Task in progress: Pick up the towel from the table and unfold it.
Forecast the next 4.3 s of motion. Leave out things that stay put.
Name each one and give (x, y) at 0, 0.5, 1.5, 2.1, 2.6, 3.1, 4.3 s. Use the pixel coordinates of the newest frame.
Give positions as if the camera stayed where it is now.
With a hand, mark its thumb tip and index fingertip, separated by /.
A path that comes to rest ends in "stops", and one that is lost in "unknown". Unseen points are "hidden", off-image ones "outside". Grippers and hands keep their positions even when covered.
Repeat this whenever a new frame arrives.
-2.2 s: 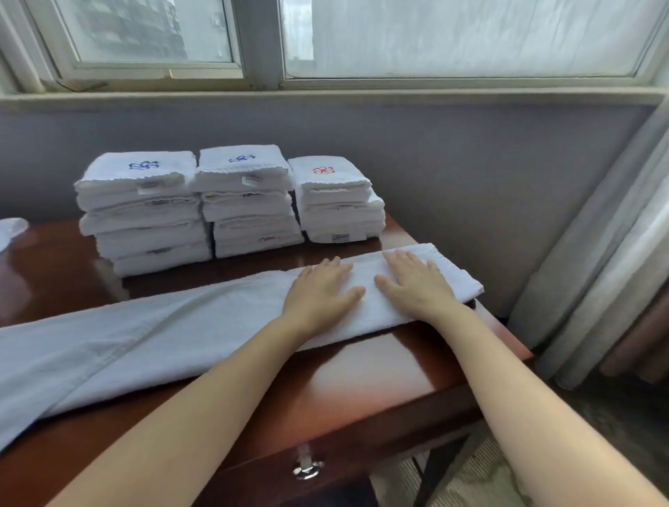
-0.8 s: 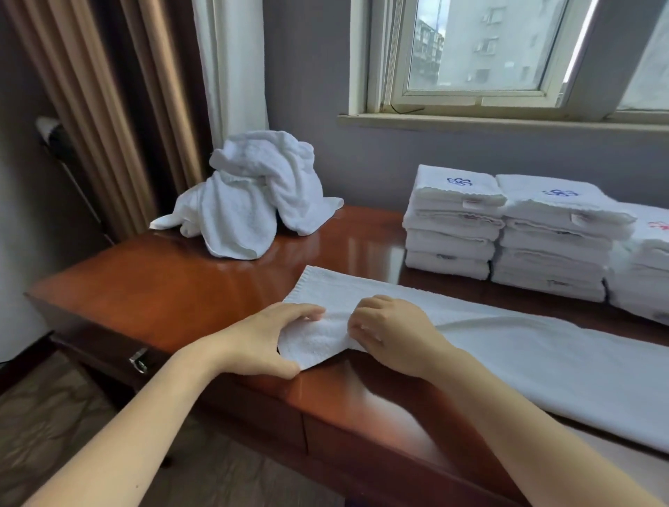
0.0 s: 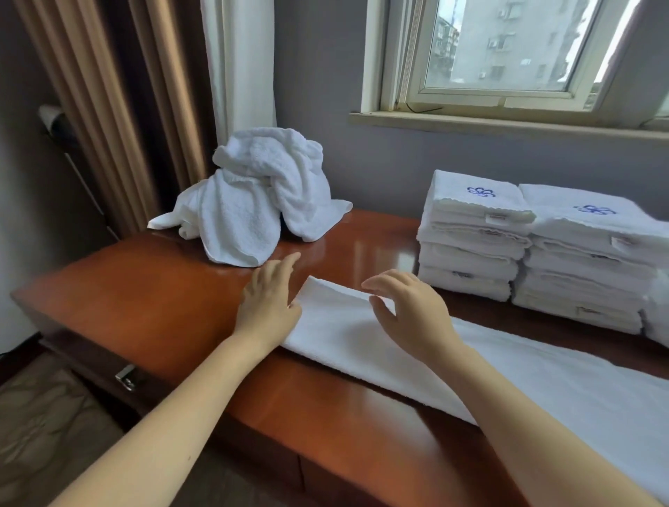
white towel with red flower logo: (528, 382) (538, 384) (565, 416) (661, 441) (656, 436) (538, 386) (494, 371)
left hand: (292, 301)/(297, 257) (332, 302)/(313, 276) (493, 292)/(471, 241) (545, 363)/(545, 337) (542, 375)/(528, 329) (440, 342)/(434, 304) outside
right hand: (375, 297)/(365, 288) (381, 308)/(373, 287) (517, 265)/(467, 285) (623, 377)/(631, 335) (572, 379)/(568, 344) (466, 346)/(469, 315) outside

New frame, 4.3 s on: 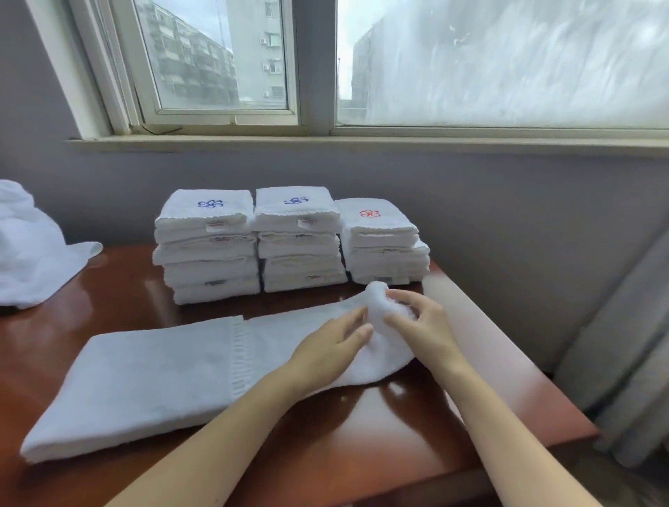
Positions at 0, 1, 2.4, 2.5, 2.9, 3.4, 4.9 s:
white towel with red flower logo: (235, 361) (127, 378) (157, 385) (164, 388) (257, 409) (260, 421) (388, 167)
left hand: (372, 325)/(378, 306) (73, 368)/(98, 351) (127, 349)/(138, 330) (136, 355)/(143, 341) (219, 410)/(190, 434) (204, 412)/(231, 354) (345, 174)/(346, 129)
right hand: (385, 312)/(382, 295) (124, 346)/(118, 312) (177, 409)/(177, 385) (219, 386)/(206, 374) (299, 355)/(296, 338) (309, 379)/(310, 333) (425, 177)/(418, 130)

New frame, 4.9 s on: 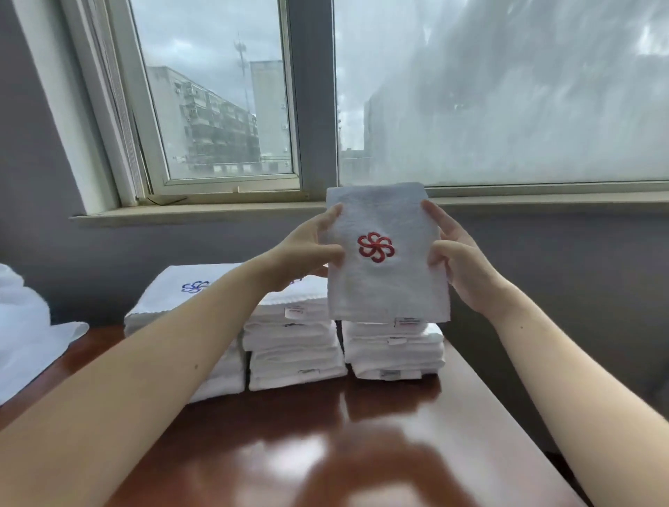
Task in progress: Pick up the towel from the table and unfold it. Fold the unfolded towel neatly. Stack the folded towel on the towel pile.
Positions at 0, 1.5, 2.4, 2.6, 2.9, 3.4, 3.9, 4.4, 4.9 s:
white towel with red flower logo: (21, 324) (21, 324) (21, 324) (21, 324) outside outside (87, 448) outside outside
left hand: (337, 259)/(339, 207) (151, 369)/(161, 326) outside outside outside outside outside outside outside
right hand: (430, 261)/(419, 206) (193, 336)/(185, 296) outside outside outside outside (11, 420)/(2, 426) (20, 499)/outside outside

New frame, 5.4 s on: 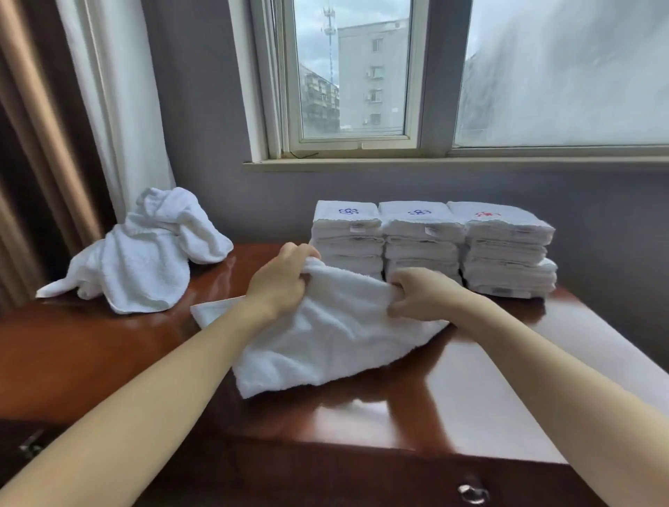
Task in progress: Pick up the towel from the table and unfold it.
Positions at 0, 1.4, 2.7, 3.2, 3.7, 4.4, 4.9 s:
white towel with red flower logo: (329, 324) (338, 323) (346, 347) (332, 347) (335, 346) (339, 341) (344, 284)
left hand: (304, 270)/(319, 260) (268, 247)/(284, 230) (357, 314)/(366, 307) (327, 308)/(328, 303) (327, 318)/(331, 312) (313, 294)/(313, 296) (305, 220)/(306, 225)
right hand: (392, 308)/(401, 301) (383, 255)/(370, 245) (446, 320)/(435, 318) (413, 320)/(413, 312) (412, 327)/(406, 320) (444, 299)/(441, 306) (457, 224)/(457, 218)

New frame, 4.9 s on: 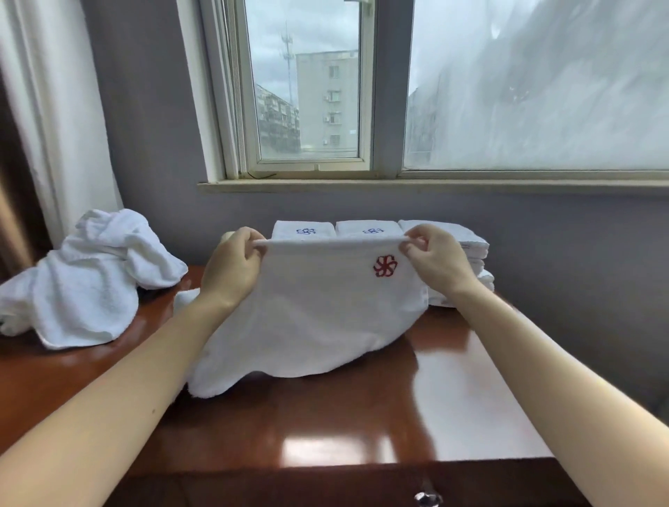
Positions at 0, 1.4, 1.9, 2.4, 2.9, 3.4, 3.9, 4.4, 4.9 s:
white towel with red flower logo: (303, 303) (351, 365) (382, 365) (406, 365) (371, 350) (316, 350) (258, 340) (221, 362) (273, 369)
left hand: (260, 242)/(261, 247) (413, 366)/(411, 340) (471, 363)/(465, 351) (262, 314)/(275, 309) (227, 333)/(234, 335) (212, 323)/(216, 333) (75, 234)/(88, 242) (41, 335)/(14, 318) (252, 339)/(253, 328)
right hand: (403, 242)/(403, 237) (432, 355)/(427, 335) (490, 357)/(483, 339) (313, 310)/(305, 300) (256, 308)/(240, 297) (232, 267)/(237, 272) (173, 251)/(172, 246) (163, 303)/(137, 275) (286, 326)/(272, 323)

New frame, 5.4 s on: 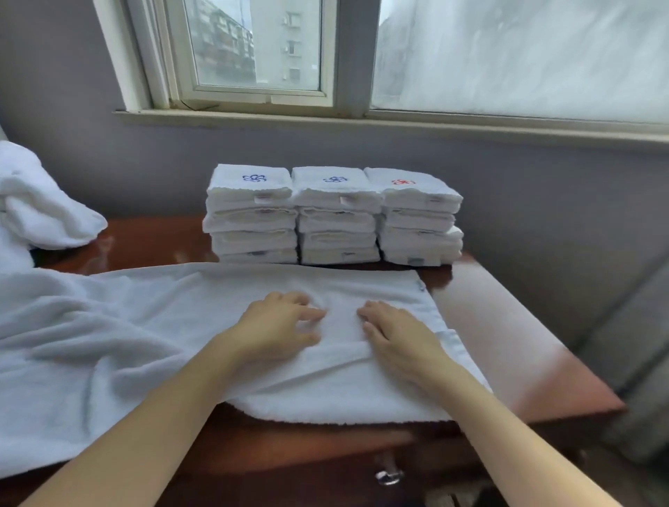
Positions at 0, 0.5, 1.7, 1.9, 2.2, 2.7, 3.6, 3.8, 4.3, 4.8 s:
white towel with red flower logo: (225, 340) (298, 330) (308, 358) (308, 360) (333, 367) (326, 350) (292, 349) (295, 345) (285, 363) (297, 355)
left hand: (321, 331)/(328, 308) (426, 336)/(423, 309) outside/(161, 482) (140, 499)/(152, 474) (34, 367)/(59, 379) (107, 313)/(125, 298) (23, 351)/(22, 356) outside (209, 327)/(228, 316) (342, 335)/(345, 335)
right hand: (368, 321)/(360, 319) (462, 310)/(444, 307) (239, 492)/(221, 452) (244, 442)/(235, 439) (253, 353)/(253, 346) (253, 305)/(256, 309) (180, 345)/(187, 333) (174, 354)/(177, 330) (267, 310)/(258, 301) (390, 328)/(383, 318)

